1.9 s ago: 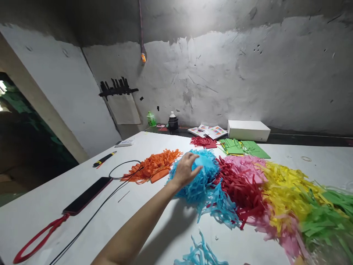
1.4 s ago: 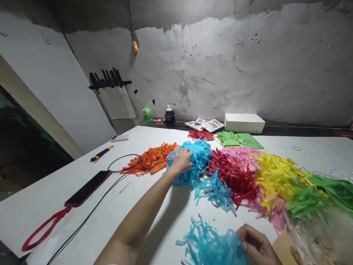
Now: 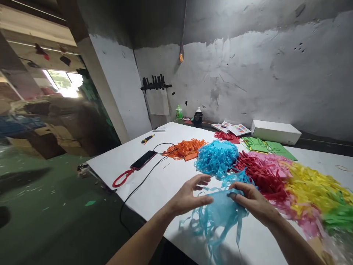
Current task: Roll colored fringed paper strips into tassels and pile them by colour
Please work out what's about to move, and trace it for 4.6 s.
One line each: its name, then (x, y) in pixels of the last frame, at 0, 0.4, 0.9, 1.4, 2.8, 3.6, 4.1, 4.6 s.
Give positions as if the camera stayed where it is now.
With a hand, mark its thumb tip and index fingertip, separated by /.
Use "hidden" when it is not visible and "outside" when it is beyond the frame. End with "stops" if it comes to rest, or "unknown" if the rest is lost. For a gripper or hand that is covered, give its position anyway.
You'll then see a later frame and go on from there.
blue fringed paper strip: (222, 207) (211, 201) (208, 202) (218, 208) (209, 208) (211, 207) (209, 204) (216, 212)
left hand: (213, 201)/(213, 179) (207, 195)/(202, 198) (197, 197)/(192, 200) (214, 225)/(216, 208) (203, 206)/(203, 200) (204, 199)/(207, 201) (207, 201)/(207, 198) (209, 208)/(207, 210)
right hand: (228, 193)/(230, 196) (215, 204)/(216, 199) (231, 197)/(231, 202) (233, 207)/(230, 203) (219, 205)/(220, 211) (220, 200)/(220, 204) (216, 199)/(217, 204) (225, 208)/(227, 208)

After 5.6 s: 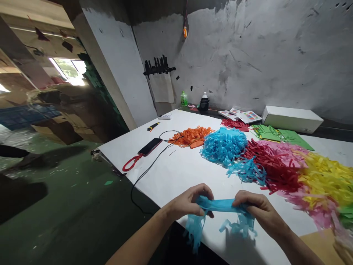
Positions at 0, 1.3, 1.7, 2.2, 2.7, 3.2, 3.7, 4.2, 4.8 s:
blue fringed paper strip: (222, 205) (234, 219) (234, 216) (229, 212) (230, 213) stops
left hand: (209, 218)/(213, 200) (217, 221)/(219, 212) (228, 216)/(231, 220) (214, 209)/(220, 209) (215, 208)/(221, 208) (214, 207)/(217, 212) (216, 207)/(217, 213) (214, 206)/(218, 213) (221, 206)/(223, 209)
right hand: (243, 209)/(234, 209) (250, 224)/(258, 233) (241, 218)/(245, 227) (246, 213)/(242, 217) (250, 216)/(244, 217) (253, 218)/(247, 224) (251, 216)/(244, 221) (253, 221)/(249, 231) (248, 218)/(244, 221)

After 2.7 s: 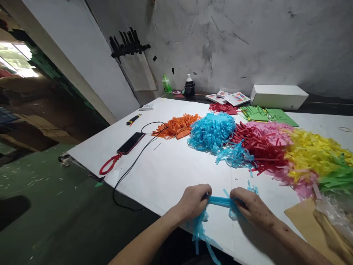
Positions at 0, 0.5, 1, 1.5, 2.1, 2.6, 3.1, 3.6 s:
left hand: (204, 199)/(210, 198) (203, 198)/(206, 202) (205, 198)/(207, 203) (203, 198)/(207, 203) (210, 196)/(212, 198) (208, 200)/(209, 205) (212, 201)/(209, 204) (211, 199)/(212, 203)
right hand: (238, 201)/(233, 203) (242, 203)/(236, 209) (239, 202)/(233, 206) (241, 206)/(238, 216) (237, 203)/(233, 206) (240, 205)/(237, 215) (235, 203)/(235, 211) (236, 204)/(233, 211)

